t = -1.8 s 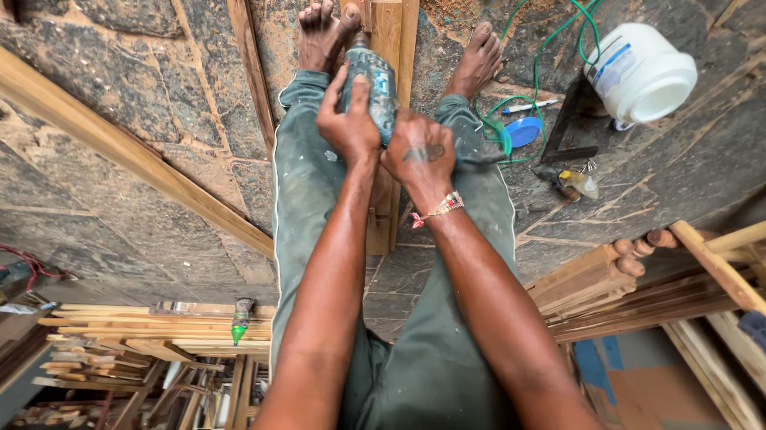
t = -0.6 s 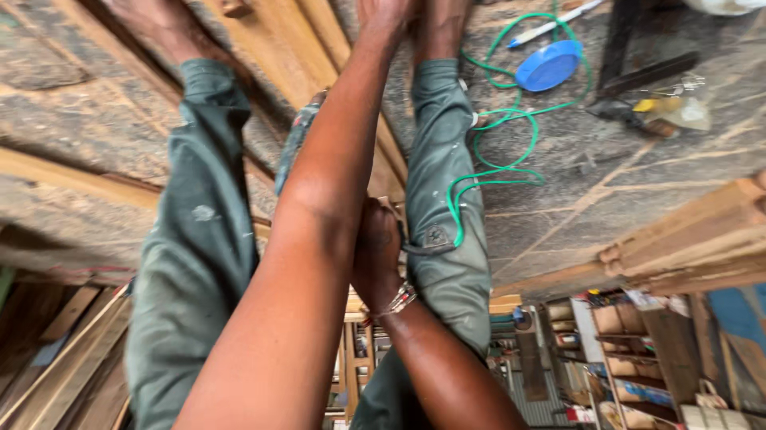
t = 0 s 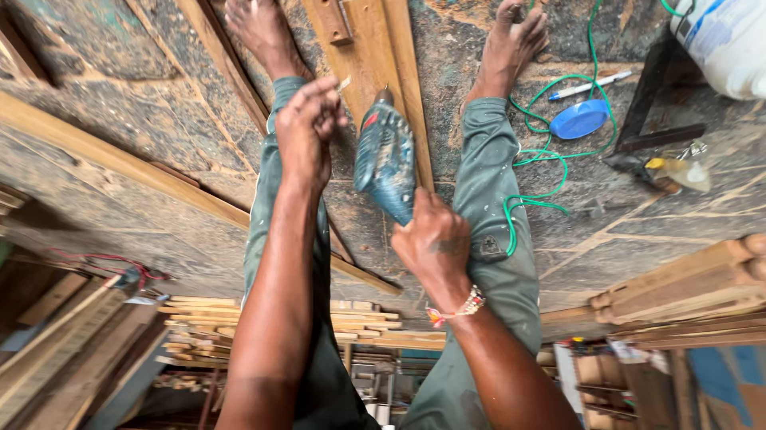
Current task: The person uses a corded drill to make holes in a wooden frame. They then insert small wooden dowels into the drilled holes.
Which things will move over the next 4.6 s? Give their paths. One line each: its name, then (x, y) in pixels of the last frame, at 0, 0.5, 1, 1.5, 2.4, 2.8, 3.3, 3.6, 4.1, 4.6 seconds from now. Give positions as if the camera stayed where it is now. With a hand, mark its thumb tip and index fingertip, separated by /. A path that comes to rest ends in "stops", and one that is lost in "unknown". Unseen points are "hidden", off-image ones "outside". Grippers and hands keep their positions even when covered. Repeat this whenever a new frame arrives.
teal corded drill: (385, 158) (380, 158) (369, 187) (372, 178) (362, 138) (357, 133) (355, 113) (340, 99) (340, 96) (344, 91)
brass screw: (345, 82) (280, 63) (270, 64) (275, 33) (326, 4) outside stops
left hand: (328, 99)/(333, 81) (267, 49)/(276, 49) (260, 50)/(275, 48) (292, 49)/(311, 39) (327, 37)/(352, 21) (330, 37)/(352, 20) (347, 72)/(311, 47) (350, 96)/(307, 57) (347, 92)/(310, 53) (349, 81)/(311, 45)
right hand: (411, 220)/(418, 204) (410, 220)/(419, 196) (408, 242)/(412, 211) (408, 235)/(414, 212) (387, 209)/(394, 188) (382, 208)/(387, 181) (378, 192)/(392, 170) (373, 192)/(391, 179) (376, 186)/(394, 167) (385, 175)/(400, 147)

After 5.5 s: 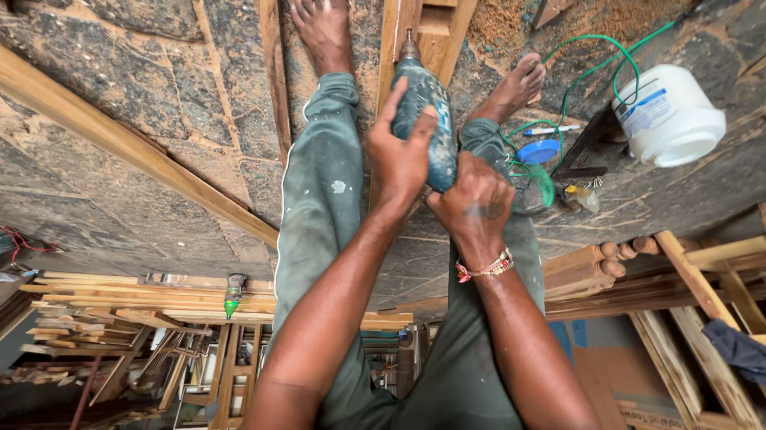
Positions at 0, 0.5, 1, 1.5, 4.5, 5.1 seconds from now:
teal corded drill: (424, 119) (426, 119) (424, 121) (463, 131) outside outside
small wooden latch block with holes: (408, 18) (408, 18) (408, 18) (408, 18) hidden outside
left hand: (436, 112)/(407, 77) (431, 114)/(408, 79) (419, 114)/(403, 84) (454, 137)/(443, 102) (455, 160)/(440, 146) (392, 110)/(392, 111)
right hand: (440, 186)/(459, 169) (446, 184)/(458, 174) (432, 190)/(446, 160) (441, 215)/(466, 179) unknown

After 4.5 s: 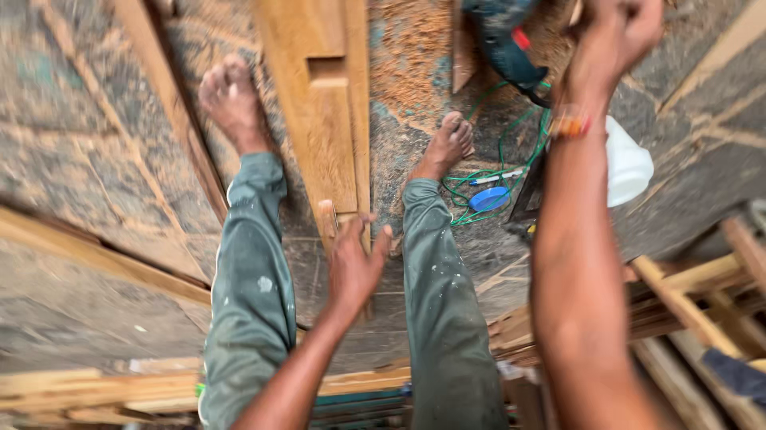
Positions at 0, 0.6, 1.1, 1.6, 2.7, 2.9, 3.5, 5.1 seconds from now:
small wooden latch block with holes: hidden (276, 75) hidden hidden (298, 94) stops
left hand: (387, 229)/(372, 216) (312, 187)/(318, 186) (316, 188)/(322, 187) (318, 185)/(322, 182) (315, 182)/(311, 182) (315, 185)/(312, 185) (283, 172)/(278, 173) (422, 128)/(428, 121)

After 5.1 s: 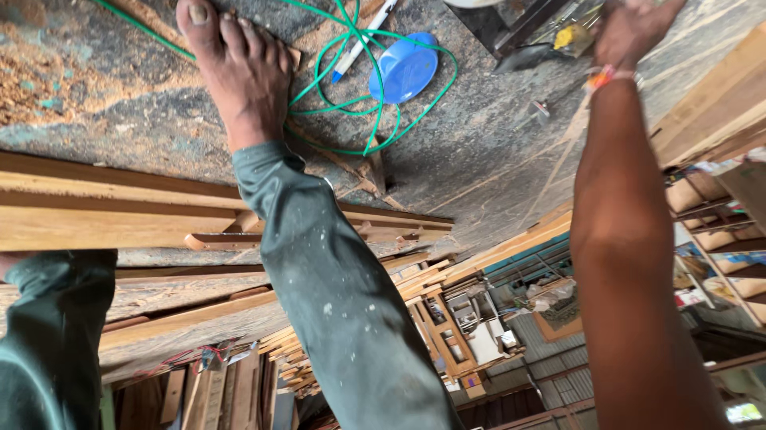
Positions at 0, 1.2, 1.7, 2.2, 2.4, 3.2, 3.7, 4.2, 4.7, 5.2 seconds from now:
teal corded drill: outside outside outside outside (233, 383) outside outside (110, 426) outside outside
brass screw: hidden (73, 276) outside outside outside outside outside outside hidden hidden
left hand: (215, 26)/(203, 7) (73, 272)/(88, 242) outside outside outside outside outside outside outside outside
right hand: outside (69, 290)/(13, 260) outside (17, 383)/outside outside outside outside outside outside outside

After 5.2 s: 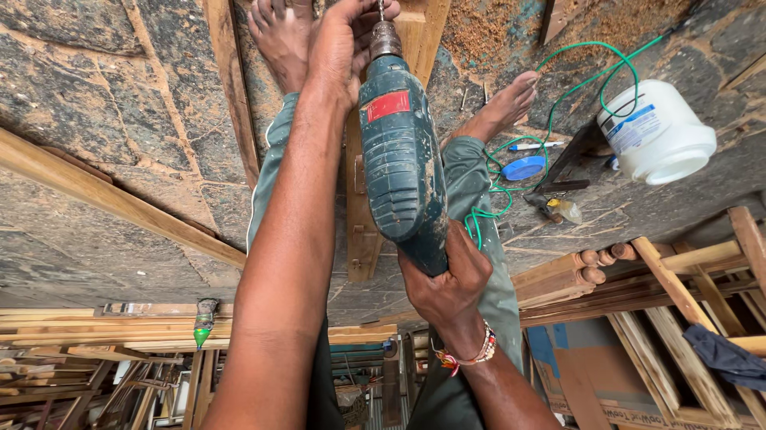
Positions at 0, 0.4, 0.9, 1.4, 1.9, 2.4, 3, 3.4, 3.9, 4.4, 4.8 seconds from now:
teal corded drill: (402, 155) (404, 144) (407, 140) (393, 142) (389, 142) (392, 143) (394, 144) (396, 141) (392, 132) (403, 120) (401, 113)
small wooden latch block with holes: hidden hidden (380, 2) (367, 6) hidden hidden hidden hidden outside stops
left hand: outside/(381, 3) (358, 4)/(372, 5) outside outside outside outside outside outside outside (453, 162)/(442, 129) (442, 145)/(437, 121)
right hand: (407, 240)/(423, 218) (407, 226)/(424, 207) (408, 224)/(422, 206) (399, 225)/(417, 209) (392, 231)/(411, 206) (393, 229)/(412, 202) (394, 227)/(413, 202) (394, 226)/(415, 201) (406, 227)/(422, 215) (414, 218)/(421, 199) (412, 213)/(421, 193)

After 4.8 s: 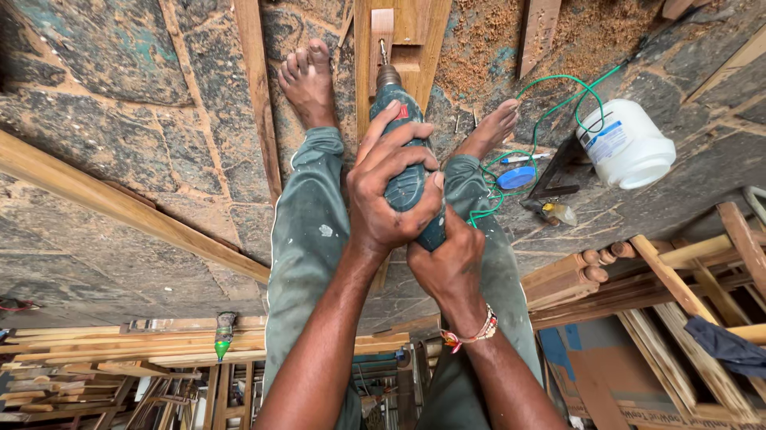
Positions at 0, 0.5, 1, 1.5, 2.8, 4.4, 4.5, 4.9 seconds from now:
teal corded drill: (405, 158) (403, 151) (416, 145) (421, 143) (405, 159) (541, 116) stops
small wooden latch block with holes: (381, 36) (381, 36) (381, 36) (381, 36) (381, 36) (369, 78) (358, 86) hidden
left hand: (434, 178)/(430, 162) (428, 168)/(423, 153) (433, 161)/(429, 142) (437, 166)/(430, 149) (435, 187)/(429, 164) (369, 60)/(332, 33) (354, 69)/(320, 44) (394, 78)/(382, 56)
right hand: (416, 226)/(422, 210) (416, 216)/(425, 209) (434, 209)/(453, 192) (429, 210)/(437, 199) (416, 223)/(449, 196) unknown

